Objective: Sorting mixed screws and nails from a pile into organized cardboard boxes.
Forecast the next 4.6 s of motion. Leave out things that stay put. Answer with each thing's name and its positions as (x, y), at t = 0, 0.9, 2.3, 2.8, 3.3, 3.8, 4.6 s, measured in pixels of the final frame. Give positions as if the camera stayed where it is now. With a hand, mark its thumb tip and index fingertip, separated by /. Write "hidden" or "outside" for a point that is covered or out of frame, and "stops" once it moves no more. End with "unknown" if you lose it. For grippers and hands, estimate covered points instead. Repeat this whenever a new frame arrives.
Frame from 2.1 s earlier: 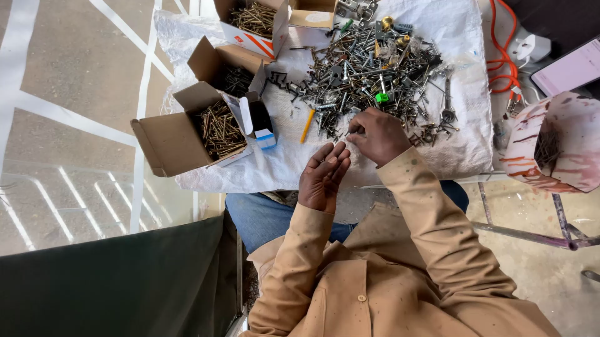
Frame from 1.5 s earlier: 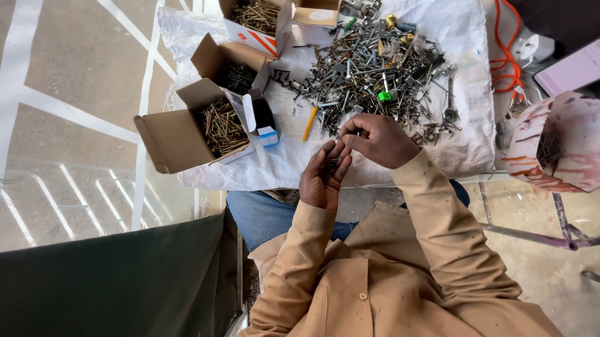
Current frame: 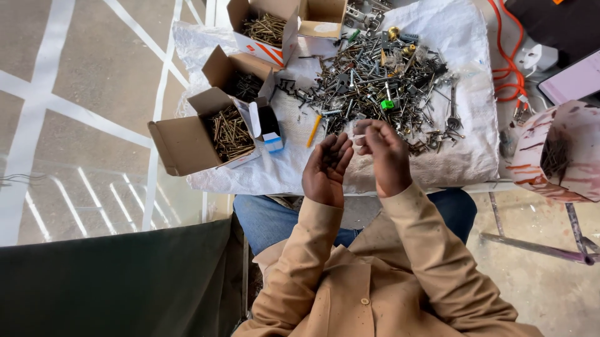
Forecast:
handful of small dark screws: (330, 159) (352, 142) hidden hidden hidden hidden hidden
left hand: (319, 146)/(334, 137) (301, 142)/(284, 126) (276, 145)/(279, 149) (279, 151)/(279, 149) (322, 161)/(315, 150) (425, 154)/(431, 155) (395, 125)/(410, 120)
right hand: (371, 127)/(359, 124) (361, 121)/(342, 120) (245, 88)/(233, 96) (243, 120)/(249, 97) unknown

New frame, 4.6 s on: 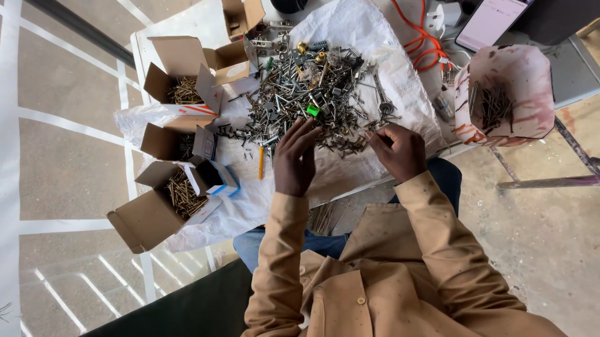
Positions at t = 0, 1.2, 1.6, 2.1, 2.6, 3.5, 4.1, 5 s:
left hand: (312, 137)/(322, 129) (295, 175)/(293, 169) (318, 164)/(314, 158) (318, 160)/(313, 151) (307, 168)/(305, 163) (289, 164)/(289, 164) (298, 164)/(297, 162) (299, 164)/(300, 161)
right hand: (371, 129)/(377, 139) (341, 136)/(340, 134) (325, 160)/(326, 158) (336, 149)/(337, 147) (314, 164)/(314, 167) (323, 140)/(324, 140) (302, 162)/(302, 160) (297, 161)/(299, 159)

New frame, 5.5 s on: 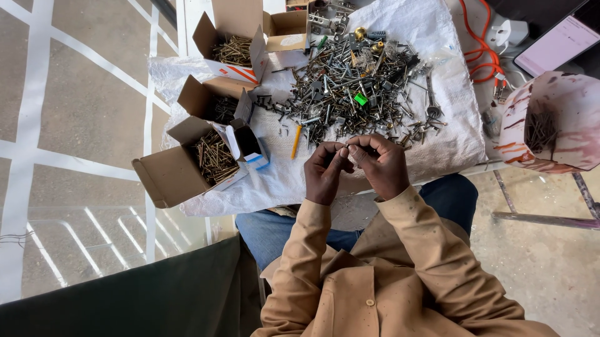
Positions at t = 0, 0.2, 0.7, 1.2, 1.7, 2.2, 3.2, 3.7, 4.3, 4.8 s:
left hand: (344, 150)/(346, 149) (344, 150)/(345, 147) (338, 149)/(338, 148) (295, 132)/(293, 136) (244, 138)/(237, 132) (254, 119)/(246, 130) (338, 158)/(329, 179) (327, 167)/(313, 189) (328, 172)/(316, 190) (327, 173)/(316, 189)
right hand: (349, 143)/(349, 142) (351, 143)/(349, 140) (340, 147)/(336, 146) (358, 140)/(359, 143) (358, 144)/(358, 148) (366, 146)/(365, 148) (368, 131)/(367, 127) (348, 127)/(348, 123) (345, 119)/(345, 117) (334, 132)/(334, 127)

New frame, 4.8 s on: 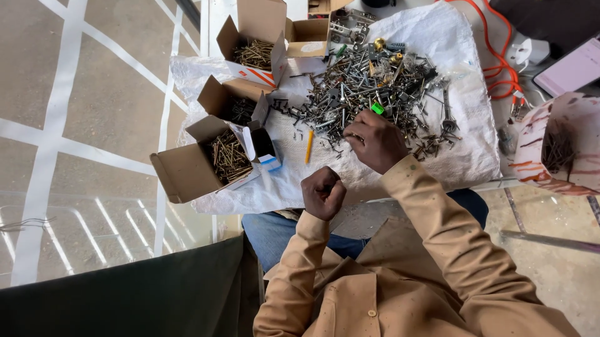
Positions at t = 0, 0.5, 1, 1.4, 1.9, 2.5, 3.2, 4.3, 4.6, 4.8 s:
left hand: (340, 179)/(329, 194) (338, 180)/(329, 193) (336, 180)/(327, 193) (333, 163)/(331, 174) (342, 161)/(340, 154) (324, 156)/(329, 157) (305, 158)/(312, 152) (313, 168)/(314, 154) (313, 168)/(315, 155) (313, 173)/(315, 159)
right hand: (349, 139)/(348, 134) (352, 146)/(352, 141) (346, 150)/(347, 146) (351, 148)/(353, 147) (348, 156)/(344, 154) (348, 147)/(345, 140) (355, 147)/(357, 146) (337, 150)/(338, 147) (339, 147)/(337, 142) (343, 151)/(339, 143)

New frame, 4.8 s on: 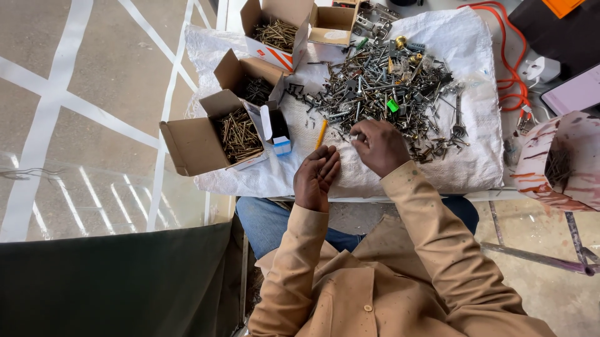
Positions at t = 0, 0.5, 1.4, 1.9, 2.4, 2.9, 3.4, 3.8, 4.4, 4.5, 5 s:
handful of small dark screws: (319, 174) (325, 166) (329, 168) (327, 165) (328, 166) (329, 162) (327, 161) stops
left hand: (324, 162)/(327, 148) (319, 145)/(336, 139) (326, 152)/(331, 143) (322, 152)/(329, 144) (321, 152)/(329, 144) (323, 152)/(330, 144) (316, 152)/(330, 143) (316, 151)/(327, 140) (311, 151)/(328, 143) stops
right hand: (355, 144)/(353, 135) (347, 145)/(350, 138) (335, 134)/(336, 131) (336, 141)/(336, 139) (331, 130)/(333, 129) (338, 127)/(342, 126) (316, 124)/(314, 118) (316, 125)/(316, 121) (320, 136)/(319, 135) (318, 127)/(317, 124) (312, 135)/(315, 128)

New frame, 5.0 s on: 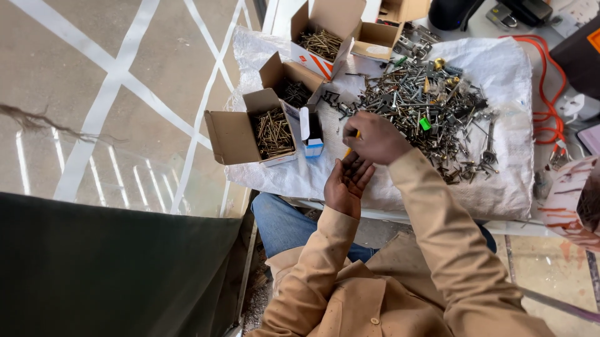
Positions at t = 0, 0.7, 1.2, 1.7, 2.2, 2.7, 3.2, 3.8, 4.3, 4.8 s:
handful of small dark screws: (351, 170) (385, 174) (376, 160) hidden hidden hidden hidden hidden hidden hidden
left hand: (337, 159)/(356, 153) (374, 150)/(395, 153) (344, 131)/(314, 120) (297, 132)/(294, 132) (296, 134)/(294, 130) (365, 165)/(365, 163) (445, 202)/(449, 198) (440, 208)/(450, 201) (434, 209)/(445, 201) (433, 207)/(444, 201)
right hand: (345, 142)/(348, 136) (394, 157)/(384, 159) (391, 138)/(368, 137) (303, 95)/(306, 92) (300, 101)/(292, 100) (419, 162)/(416, 164) (455, 187)/(457, 175) (475, 161)/(481, 151) (443, 162)/(443, 158) (459, 184)/(460, 177)

